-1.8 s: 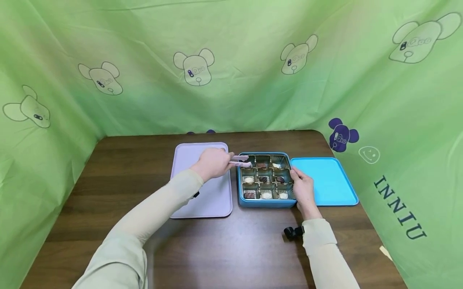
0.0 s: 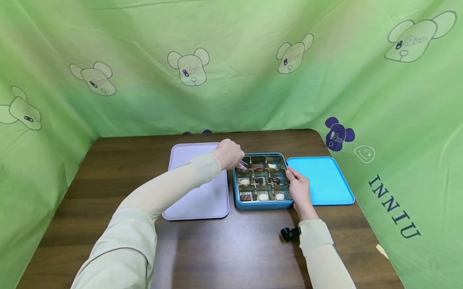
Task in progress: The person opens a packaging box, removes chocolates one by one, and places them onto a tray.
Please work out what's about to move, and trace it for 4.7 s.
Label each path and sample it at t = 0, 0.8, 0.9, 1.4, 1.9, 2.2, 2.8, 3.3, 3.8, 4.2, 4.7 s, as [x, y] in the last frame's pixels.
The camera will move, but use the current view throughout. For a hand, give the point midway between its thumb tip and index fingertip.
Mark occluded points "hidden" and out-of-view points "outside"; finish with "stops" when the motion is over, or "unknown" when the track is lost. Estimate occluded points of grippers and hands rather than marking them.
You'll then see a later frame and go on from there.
pink tongs: [242, 163] [241, 161] [241, 161] [242, 158] [236, 151] [231, 150] [213, 151] [206, 152] [205, 154] stops
dark square chocolate: [244, 169] [244, 166] [244, 166] [249, 161] [242, 153] [238, 151] [218, 152] [211, 154] [208, 158] [207, 162] [207, 162]
left hand: [249, 164] [245, 161] [246, 160] [247, 157] [241, 153] [236, 151] [219, 153] [213, 154] [212, 156] stops

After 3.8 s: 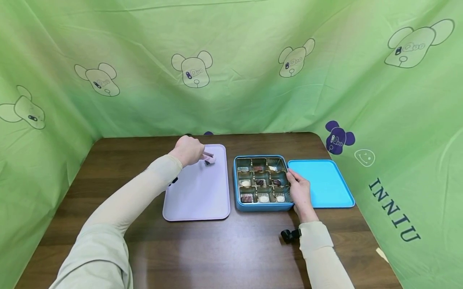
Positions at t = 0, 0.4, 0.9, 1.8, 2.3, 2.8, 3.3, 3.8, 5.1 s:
pink tongs: [206, 156] [206, 158] [205, 158] [209, 150] [221, 149] [230, 156] [241, 159] [249, 164] [258, 167]
left hand: [213, 157] [212, 159] [212, 160] [219, 151] [229, 149] [239, 155] [250, 158] [256, 164] [266, 162]

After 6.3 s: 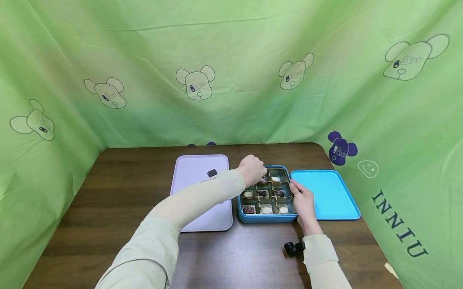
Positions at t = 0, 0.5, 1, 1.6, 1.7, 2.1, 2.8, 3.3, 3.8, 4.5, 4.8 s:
pink tongs: [263, 178] [262, 178] [262, 178] [261, 175] [261, 175] [262, 172] [262, 167] [256, 160] [242, 156] [226, 157] [219, 158]
brown rectangular chocolate: hidden hidden hidden [263, 176] [264, 175] [267, 172] [267, 166] [261, 160] [249, 156] [232, 157] [225, 158]
left hand: [270, 177] [270, 177] [269, 177] [266, 173] [265, 173] [267, 171] [266, 168] [259, 163] [248, 160] [232, 160] [225, 161]

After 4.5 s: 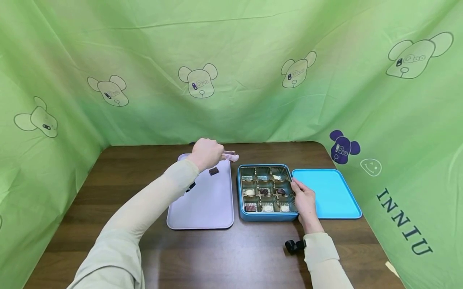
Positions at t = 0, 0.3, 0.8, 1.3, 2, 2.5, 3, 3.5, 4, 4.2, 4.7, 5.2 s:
pink tongs: [228, 155] [221, 157] [211, 158] [206, 160] [205, 161] [212, 156] [224, 154] [235, 160] [246, 163] [247, 166] [242, 180] [245, 187]
brown rectangular chocolate: [234, 155] [226, 156] [216, 159] [211, 161] stops
left hand: [234, 158] [227, 160] [218, 161] [213, 162] [213, 164] [219, 158] [231, 157] [244, 160] [253, 165] [253, 169] [248, 181] [249, 186]

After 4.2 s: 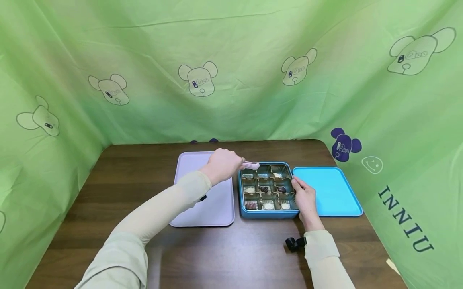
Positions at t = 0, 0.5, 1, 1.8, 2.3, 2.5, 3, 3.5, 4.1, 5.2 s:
pink tongs: [247, 165] [242, 179] [245, 185] [251, 189] [252, 189] [252, 190] [252, 190] [252, 190] [252, 190] [247, 178]
round white chocolate: [250, 190] [250, 190] hidden hidden hidden hidden hidden hidden hidden [252, 178]
left hand: [253, 167] [248, 180] [250, 184] [258, 185] [263, 187] [262, 186] [262, 186] [262, 186] [263, 187] [252, 177]

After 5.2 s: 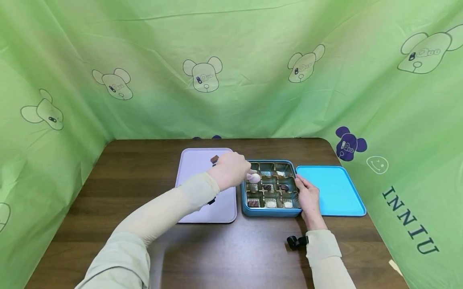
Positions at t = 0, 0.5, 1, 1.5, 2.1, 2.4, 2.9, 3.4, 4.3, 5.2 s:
pink tongs: [251, 176] [239, 164] [218, 159] [205, 158] [202, 163] [202, 163] [201, 163] [201, 158] [225, 164] [234, 171]
round white chocolate: [256, 177] [245, 165] [226, 159] [211, 159] [206, 164] [206, 164] [206, 164] [205, 166] hidden hidden
left hand: [256, 175] [243, 166] [225, 162] [212, 160] [209, 162] [210, 163] [209, 164] [209, 160] [230, 166] [241, 172]

